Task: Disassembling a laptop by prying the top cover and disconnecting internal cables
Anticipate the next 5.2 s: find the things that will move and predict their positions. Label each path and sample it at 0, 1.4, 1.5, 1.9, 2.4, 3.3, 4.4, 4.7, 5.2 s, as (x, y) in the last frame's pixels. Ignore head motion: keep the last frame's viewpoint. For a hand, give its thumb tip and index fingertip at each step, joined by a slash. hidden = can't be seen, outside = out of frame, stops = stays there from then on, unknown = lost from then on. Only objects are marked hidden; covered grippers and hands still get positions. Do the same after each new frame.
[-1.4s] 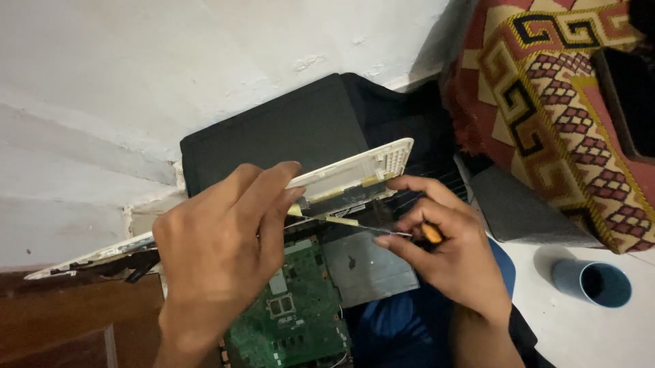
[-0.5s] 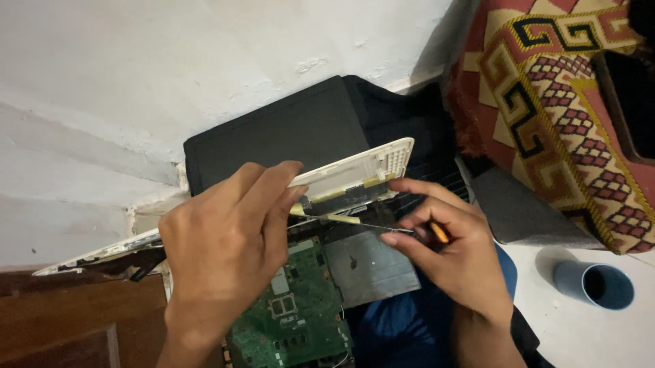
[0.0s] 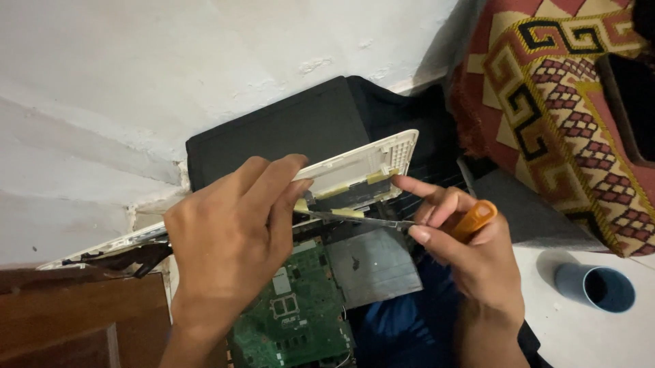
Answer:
white laptop top cover: (295, 200) (246, 195) (245, 196) (248, 191) (249, 180) (254, 172) (277, 146) (279, 145) (285, 142)
orange pry tool: (469, 223) (429, 180) (431, 180) (436, 182) (436, 179) (406, 187) (412, 155) (403, 146) (407, 145)
perforated metal keyboard plate: (366, 219) (362, 188) (362, 190) (361, 184) (355, 179) (355, 174) (360, 154) (356, 146) (359, 145)
left hand: (295, 174)/(300, 163) (356, 167)/(275, 155) (356, 166)/(269, 148) (356, 164)/(279, 144) (334, 159)/(283, 114) (328, 156)/(291, 90) (239, 215)/(166, 189) (219, 200)/(186, 181) (194, 195)/(190, 182)
right hand: (414, 231)/(434, 234) (390, 173)/(389, 178) (395, 171)/(392, 180) (391, 179)/(390, 166) (392, 183)/(392, 166) (366, 200)/(367, 188) (376, 164)/(386, 158) (369, 152)/(375, 144) (375, 147)/(382, 143)

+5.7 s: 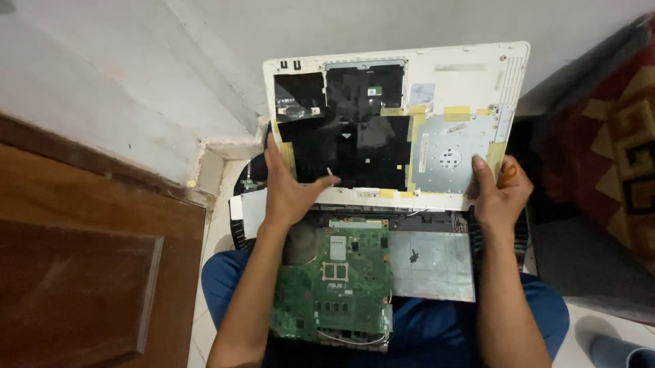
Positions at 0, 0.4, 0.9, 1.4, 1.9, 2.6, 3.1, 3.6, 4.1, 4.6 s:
orange pry tool: (509, 173) (504, 179) (501, 180) (499, 181) (495, 181) (496, 185) (498, 190) (499, 194) stops
perforated metal keyboard plate: (454, 155) (453, 157) (452, 157) (451, 157) (449, 157) (449, 160) (451, 163) (451, 167) stops
left hand: (339, 179)/(267, 135) (360, 193)/(277, 135) (392, 202)/(324, 142) (387, 188)/(360, 139) (400, 193)/(423, 162) (382, 122)/(385, 89) (384, 114)/(374, 63) (401, 121)/(387, 69) (413, 93)/(387, 71) (410, 118)/(396, 76)
right hand: (479, 161)/(485, 168) (477, 161)/(482, 172) (477, 162)/(481, 169) (475, 164)/(480, 169) (472, 166)/(477, 171) (472, 166)/(477, 174) (474, 168)/(479, 177) (474, 173)/(480, 183) stops

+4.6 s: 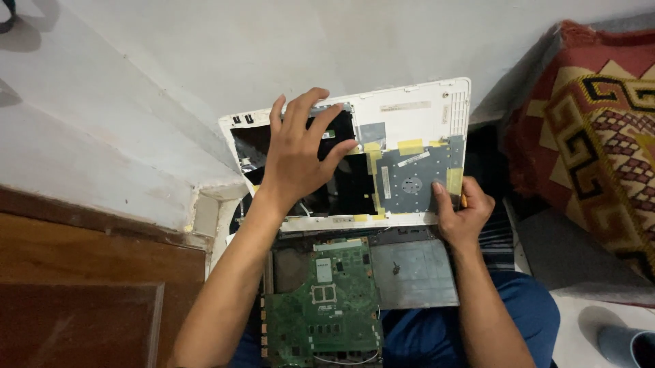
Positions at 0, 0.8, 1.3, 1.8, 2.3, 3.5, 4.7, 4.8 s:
white laptop top cover: (350, 157) (343, 169) (349, 179) (349, 188) (354, 190) (350, 182) stops
orange pry tool: (464, 201) (459, 209) (481, 205) (483, 217) (473, 211) (509, 220) (391, 218) (370, 252)
perforated metal keyboard plate: (417, 180) (413, 190) (421, 200) (424, 207) (425, 212) (427, 203) (401, 185) (401, 186)
left hand: (358, 141)/(340, 108) (359, 141)/(353, 117) (370, 159)/(359, 136) (367, 169)/(360, 152) (381, 175)/(364, 157) (389, 161)/(347, 152) (369, 131)/(356, 130) (370, 133)/(357, 130)
right hand: (438, 183)/(445, 191) (425, 188)/(461, 165) (445, 188)/(478, 163) (453, 198)/(471, 183) (439, 205)/(477, 196) (467, 208)/(476, 177) (422, 250)/(395, 214) (397, 271)/(364, 241)

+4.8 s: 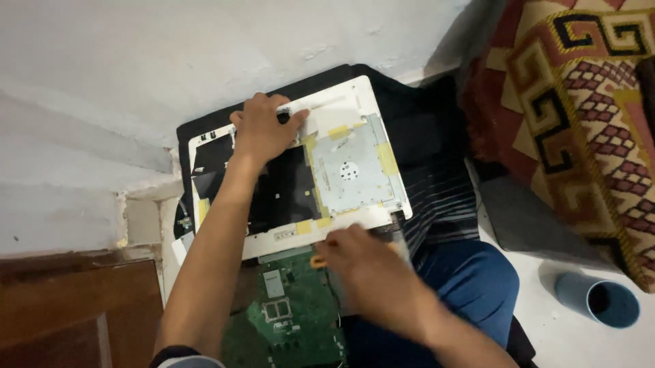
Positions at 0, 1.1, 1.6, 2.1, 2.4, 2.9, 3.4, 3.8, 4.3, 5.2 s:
orange pry tool: (321, 262) (283, 297) stops
perforated metal keyboard plate: (353, 169) (367, 173) (365, 169) (368, 168) (370, 167) (359, 149) (355, 154) (355, 155) (355, 148) (349, 159)
left hand: (306, 111)/(292, 106) (377, 214)/(377, 162) (375, 214)/(374, 162) (377, 211)/(369, 165) (373, 196)/(373, 165) (377, 197)/(378, 172) (375, 200)/(377, 182) (376, 201)/(375, 184) (371, 198)/(380, 168) (321, 212)/(306, 182)
right hand: (353, 279)/(312, 252) (417, 189)/(411, 162) (404, 187)/(391, 173) (404, 189)/(394, 171) (405, 190)/(395, 172) (406, 189)/(394, 171) (405, 195)/(394, 173) (405, 198)/(396, 173) (404, 191)/(396, 175) (383, 177)/(390, 187)

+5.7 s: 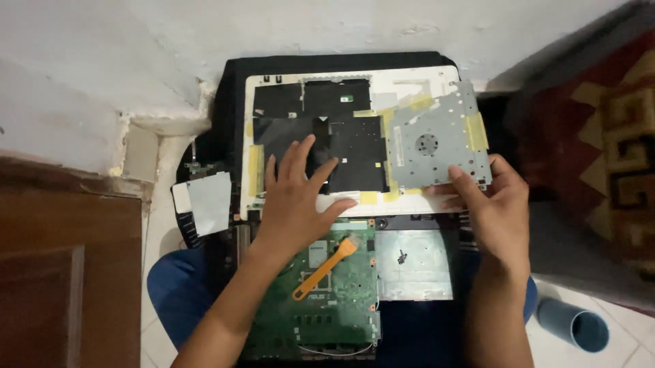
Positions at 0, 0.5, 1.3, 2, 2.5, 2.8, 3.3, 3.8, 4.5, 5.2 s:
white laptop top cover: (353, 141) (349, 143) (365, 140) (366, 136) (365, 136) (366, 135) (365, 135) (367, 136) (368, 137) (373, 140)
left hand: (355, 203)/(333, 164) (352, 204)/(332, 168) (367, 192)/(406, 193) (385, 209)/(378, 147) (388, 207)/(380, 147) (389, 209)/(379, 147) (387, 208)/(381, 148) (389, 212)/(380, 150) (390, 210)/(380, 151) (420, 183)/(405, 146)
right hand: (452, 170)/(457, 172) (451, 174)/(463, 163) (444, 193)/(464, 162) (450, 167)/(460, 151) (445, 164)/(451, 138) (448, 164)/(451, 142) (447, 166)/(449, 143) (444, 169)/(454, 144) (435, 185)/(455, 158) (454, 192)/(454, 161)

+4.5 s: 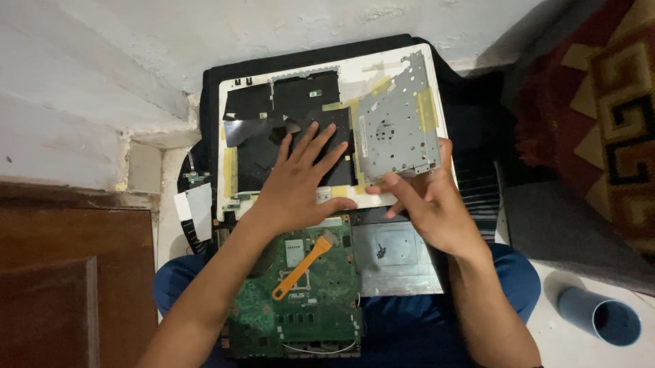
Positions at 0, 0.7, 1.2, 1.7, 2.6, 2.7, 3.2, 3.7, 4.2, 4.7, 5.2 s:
white laptop top cover: (330, 134) (333, 137) (338, 136) (331, 131) (314, 120) (314, 124) (321, 156) (325, 169) (322, 181) (321, 183) (329, 184)
perforated metal keyboard plate: (395, 127) (396, 124) (411, 126) (396, 129) (411, 149) (416, 156) (425, 186) (422, 191) (420, 198) (419, 198) (427, 197)
left hand: (358, 206)/(346, 147) (388, 176)/(368, 139) (394, 175)/(374, 142) (351, 146)/(349, 120) (270, 51)/(273, 23) (268, 54)/(270, 24) (259, 108)/(260, 90) (287, 142)/(291, 111) (307, 149)/(297, 118) (325, 144)/(300, 125) (326, 145)/(303, 133)
right hand: (391, 177)/(409, 147) (416, 183)/(411, 150) (449, 157)/(454, 125) (417, 112)/(428, 112) (446, 146)/(459, 131) (448, 155)/(467, 134) (451, 165)/(451, 174) (453, 167)/(455, 187) (455, 172)/(454, 195) (457, 172)/(454, 194) (472, 164)/(527, 141)

